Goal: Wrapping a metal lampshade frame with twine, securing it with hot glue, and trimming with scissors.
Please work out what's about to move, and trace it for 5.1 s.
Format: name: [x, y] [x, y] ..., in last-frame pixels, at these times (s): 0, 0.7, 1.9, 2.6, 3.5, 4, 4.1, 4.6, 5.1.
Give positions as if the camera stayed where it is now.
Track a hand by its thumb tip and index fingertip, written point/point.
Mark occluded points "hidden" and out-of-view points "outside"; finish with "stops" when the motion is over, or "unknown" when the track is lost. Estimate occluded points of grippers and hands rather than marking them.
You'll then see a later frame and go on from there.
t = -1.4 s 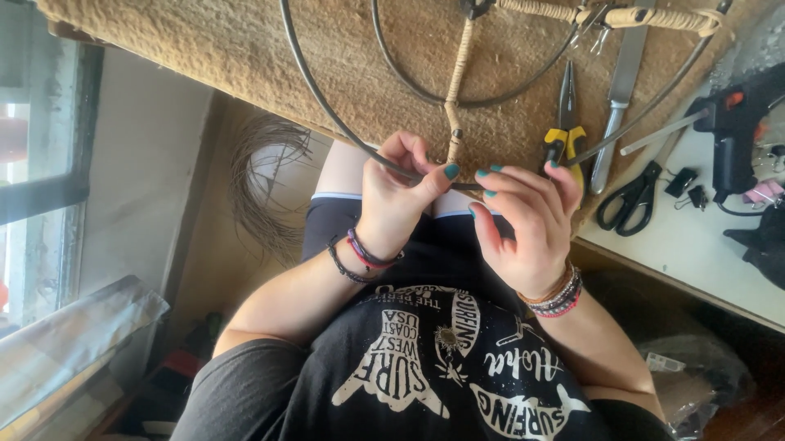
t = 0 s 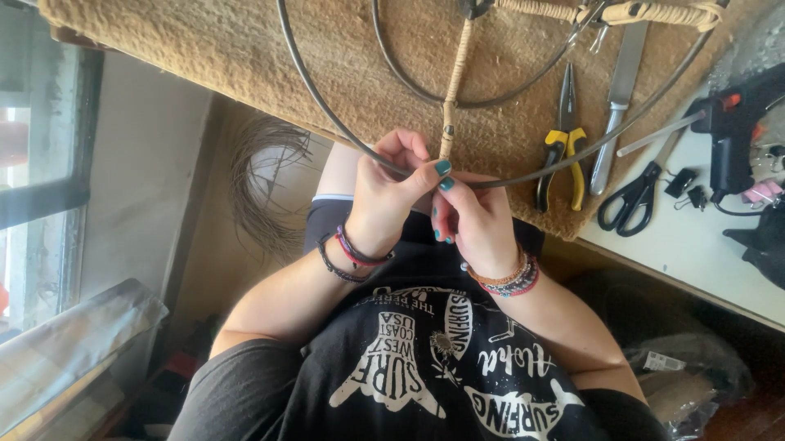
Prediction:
metal lampshade frame with twine-wrapped spokes: [466, 37] [470, 34] [465, 35] [464, 42] [469, 30] [470, 22] [470, 21] [487, 14] [469, 11]
left hand: [437, 163]/[423, 156] [451, 163]/[434, 163] [380, 124]/[413, 102] [433, 173]/[430, 173] [354, 169]/[338, 173] [303, 22]/outside [294, 29]/[331, 5] [417, 154]/[459, 151] [347, 113]/[387, 130]
right hand: [442, 176]/[441, 231] [446, 177]/[460, 231] [450, 186]/[450, 209] [448, 191]/[437, 202] [457, 160]/[449, 193] [455, 161]/[446, 192] [458, 161]/[449, 195] [489, 154]/[450, 165] [491, 163]/[458, 203]

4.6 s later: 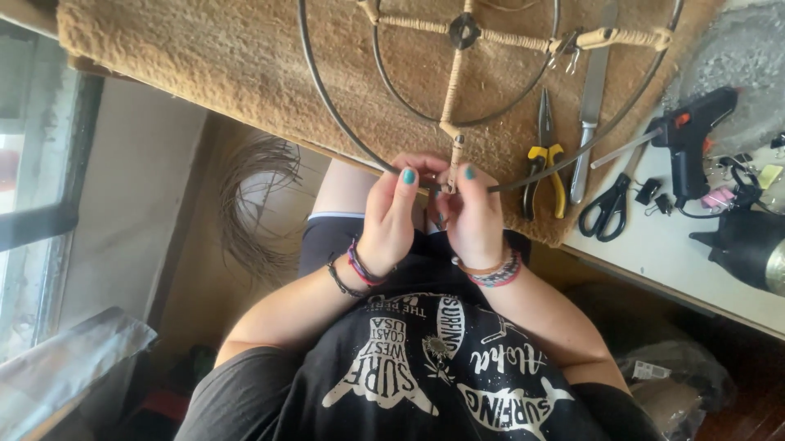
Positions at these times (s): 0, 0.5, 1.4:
left hand: [407, 168]/[444, 164] [345, 132]/[380, 148] [354, 120]/[362, 155]
right hand: [471, 167]/[437, 179] [472, 173]/[445, 212] [486, 208]/[476, 204]

